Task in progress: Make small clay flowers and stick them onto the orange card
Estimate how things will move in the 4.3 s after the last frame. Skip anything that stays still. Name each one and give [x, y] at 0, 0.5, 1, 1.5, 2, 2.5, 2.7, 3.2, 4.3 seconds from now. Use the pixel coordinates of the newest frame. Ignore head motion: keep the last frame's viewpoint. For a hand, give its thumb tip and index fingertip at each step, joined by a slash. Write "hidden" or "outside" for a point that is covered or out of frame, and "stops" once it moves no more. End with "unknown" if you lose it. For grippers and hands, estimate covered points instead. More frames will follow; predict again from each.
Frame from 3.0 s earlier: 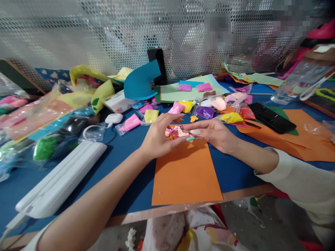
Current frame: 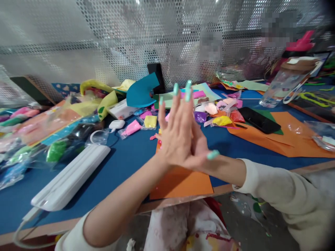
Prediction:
left hand: [220, 156]/[201, 100] [166, 113]/[167, 107] [175, 132]/[178, 130] [171, 134]/[173, 133] [165, 130]/[168, 129] [170, 133]/[174, 132] [168, 132]/[173, 133] [171, 133]/[169, 136] [167, 130]/[167, 137]

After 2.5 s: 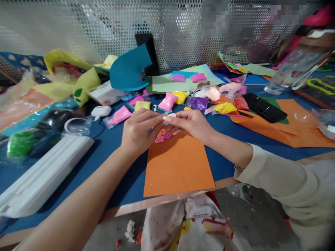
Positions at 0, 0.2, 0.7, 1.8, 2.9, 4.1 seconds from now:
pale pink clay lump: [172, 116] [173, 115] [171, 117] [165, 120] [169, 121] [169, 120]
left hand: [166, 121]/[170, 120] [164, 120]/[169, 121] [167, 121]/[165, 125] [163, 118]/[163, 126] [169, 124]/[173, 120] [168, 126]/[169, 127]
right hand: [164, 118]/[165, 124] [165, 117]/[166, 124] [171, 113]/[168, 119] [167, 118]/[166, 126] [162, 121]/[159, 133] [163, 121]/[164, 129]

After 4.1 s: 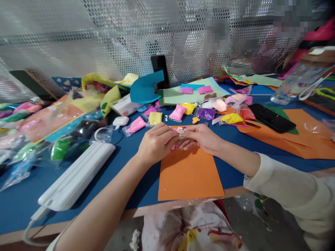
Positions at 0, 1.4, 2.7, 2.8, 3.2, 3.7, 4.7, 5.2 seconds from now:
pale pink clay lump: [181, 130] [191, 124] [182, 129] [187, 129] [191, 130] [190, 131] [190, 133] [191, 134]
left hand: [180, 136]/[181, 137] [174, 130]/[176, 130] [177, 133]/[181, 132] [178, 133]/[181, 133] [173, 130]/[181, 127] [177, 132]/[181, 127] [178, 132]/[181, 131] [181, 134]/[181, 133]
right hand: [176, 131]/[176, 138] [179, 129]/[187, 126] [178, 127]/[179, 138] [177, 130]/[183, 137] [184, 123]/[183, 134] [184, 118]/[193, 132] [182, 123]/[184, 131] [185, 123]/[182, 133]

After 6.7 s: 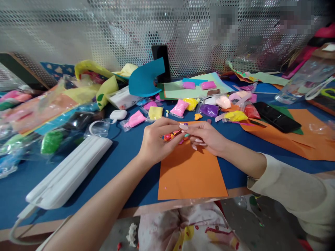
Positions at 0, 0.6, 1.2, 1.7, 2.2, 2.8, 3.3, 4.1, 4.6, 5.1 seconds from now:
right hand: [180, 126]/[181, 135] [180, 129]/[185, 136] [181, 130]/[185, 136] [181, 129]/[189, 138] [181, 130]/[189, 138] [181, 131]/[192, 138] [181, 131]/[179, 135] [180, 132]/[178, 135] [180, 129]/[182, 134] [178, 128]/[176, 130]

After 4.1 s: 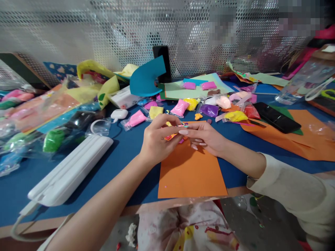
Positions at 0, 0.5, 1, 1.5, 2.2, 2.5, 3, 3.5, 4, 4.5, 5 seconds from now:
left hand: [184, 130]/[187, 130] [183, 129]/[184, 129] [181, 128]/[183, 125] [181, 129]/[184, 122] [184, 131]/[187, 130] [183, 133]/[187, 131] [185, 135]/[186, 134] [185, 130]/[186, 136] [184, 128]/[184, 133] [185, 131]/[186, 124] [180, 126]/[185, 124]
right hand: [180, 131]/[179, 134] [181, 128]/[183, 134] [179, 127]/[176, 129] [179, 131]/[175, 131] [182, 132]/[175, 134] [180, 134]/[173, 133] [180, 129]/[178, 136] [186, 116]/[184, 137] [187, 112]/[180, 135] [190, 112]/[178, 133] [192, 109]/[182, 129]

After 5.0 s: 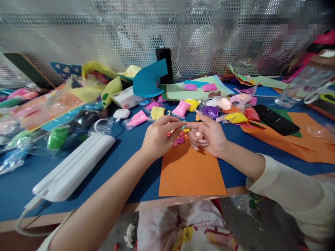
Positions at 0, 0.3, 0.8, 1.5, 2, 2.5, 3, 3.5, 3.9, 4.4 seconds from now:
right hand: [193, 110]/[183, 129] [198, 110]/[187, 125] [192, 125]/[192, 136] [191, 122]/[191, 129] [191, 120]/[190, 129] [192, 113]/[184, 128] [191, 114]/[185, 129] [191, 114]/[182, 129] stops

